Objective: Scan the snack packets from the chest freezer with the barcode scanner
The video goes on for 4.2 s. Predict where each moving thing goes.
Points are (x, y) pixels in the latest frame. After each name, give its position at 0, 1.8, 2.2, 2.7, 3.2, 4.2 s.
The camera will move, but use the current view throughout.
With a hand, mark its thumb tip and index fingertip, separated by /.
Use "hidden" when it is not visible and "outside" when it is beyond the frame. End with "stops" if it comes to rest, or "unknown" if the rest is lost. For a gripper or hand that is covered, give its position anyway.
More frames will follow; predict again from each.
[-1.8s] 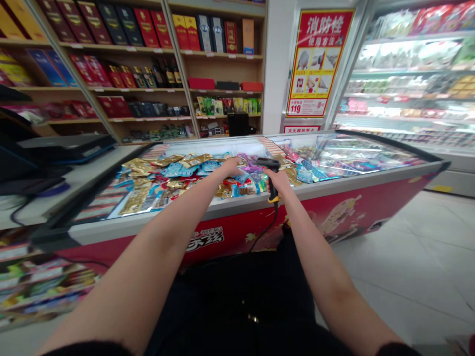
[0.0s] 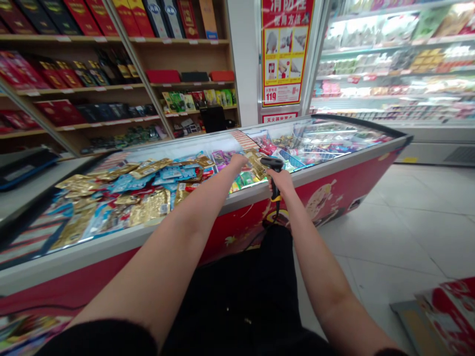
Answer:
black and yellow barcode scanner: (273, 167) (226, 165) (230, 166) (271, 163) (291, 165) hidden
gold snack packet: (255, 164) (192, 175) (192, 175) hidden hidden hidden
blue snack packet: hidden hidden hidden hidden (278, 166) (245, 156)
left hand: (250, 162)/(249, 156) (196, 160)/(188, 154) (211, 172)/(202, 168) (251, 162)/(247, 163) (280, 173)/(270, 166) (245, 163)/(238, 160)
right hand: (266, 171)/(268, 176) (221, 170)/(224, 177) (224, 172)/(228, 178) (264, 167)/(265, 172) (284, 169)/(284, 173) unknown

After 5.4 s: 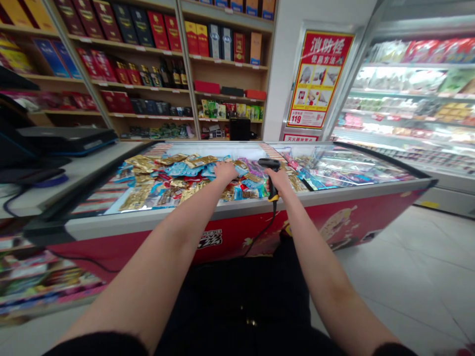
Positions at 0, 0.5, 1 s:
black and yellow barcode scanner: (271, 168) (290, 173) (308, 178)
left hand: (237, 174)/(232, 169) (264, 171)/(258, 169) (283, 181)/(277, 172)

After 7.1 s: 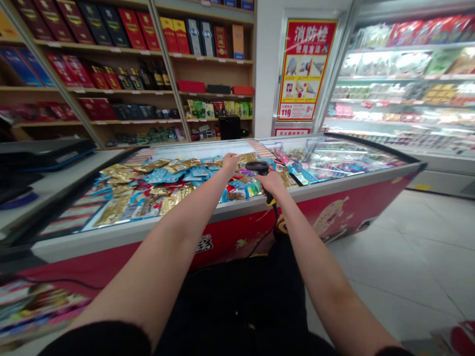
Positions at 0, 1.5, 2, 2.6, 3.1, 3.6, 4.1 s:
black and yellow barcode scanner: (260, 170) (290, 173) (298, 176) (287, 173) (277, 170) (267, 168) (256, 170)
gold snack packet: (246, 159) (220, 171) (220, 171) (220, 171) hidden hidden hidden
gold snack packet: hidden hidden hidden (258, 166) (255, 165) (242, 167) (233, 176)
left hand: (240, 158)/(238, 156) (258, 168)/(255, 170) (275, 176)/(264, 169) (252, 169)/(253, 164) (252, 169)/(250, 163) (236, 166)/(235, 162) (230, 184)/(226, 177)
right hand: (254, 178)/(259, 183) (282, 179)/(285, 183) (290, 181)/(293, 185) (281, 179)/(284, 181) (271, 177)/(273, 181) (262, 176)/(264, 181) (251, 177)/(253, 181)

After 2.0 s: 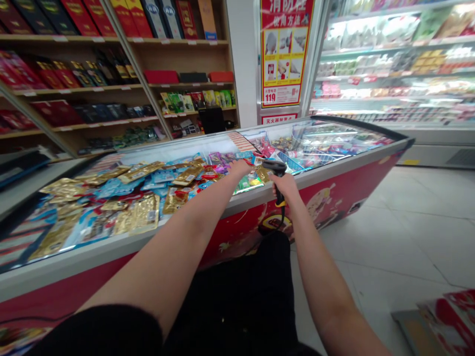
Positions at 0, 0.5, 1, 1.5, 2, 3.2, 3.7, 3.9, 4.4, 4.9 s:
black and yellow barcode scanner: (276, 170) (264, 169) (251, 167) (239, 166) (225, 170) (282, 172) (275, 170) (269, 167) (257, 165) (247, 164)
gold snack packet: hidden (235, 162) (230, 162) (216, 166) (206, 177) hidden hidden hidden hidden hidden
gold snack packet: hidden hidden hidden hidden hidden (266, 170) (251, 165) (245, 163) (235, 160) (226, 162)
left hand: (255, 171)/(244, 164) (229, 166)/(230, 161) (226, 168)/(225, 160) (209, 166)/(208, 161) (202, 186)/(199, 180) (270, 182)/(262, 165) (252, 167)/(246, 161) (241, 163)/(236, 158) (231, 163)/(225, 158) (221, 164)/(213, 159)
right hand: (269, 177)/(272, 181) (257, 175)/(260, 179) (245, 175)/(247, 180) (234, 175)/(237, 181) (222, 178)/(223, 183) (275, 177)/(276, 181) (269, 175)/(271, 180) (263, 174)/(265, 178) (251, 173)/(253, 179) (241, 173)/(243, 179)

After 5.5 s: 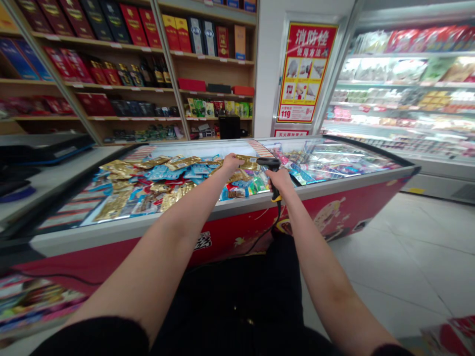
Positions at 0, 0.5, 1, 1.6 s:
black and yellow barcode scanner: (271, 166) (267, 166) (263, 167) (289, 173)
gold snack packet: (248, 162) (241, 163) (225, 167) (218, 169)
left hand: (246, 164)/(239, 159) (236, 164)/(232, 160) (227, 171)/(220, 164) (260, 162)/(256, 159)
right hand: (265, 173)/(268, 178) (262, 173)/(264, 178) (257, 174)/(260, 178) (283, 178)/(286, 181)

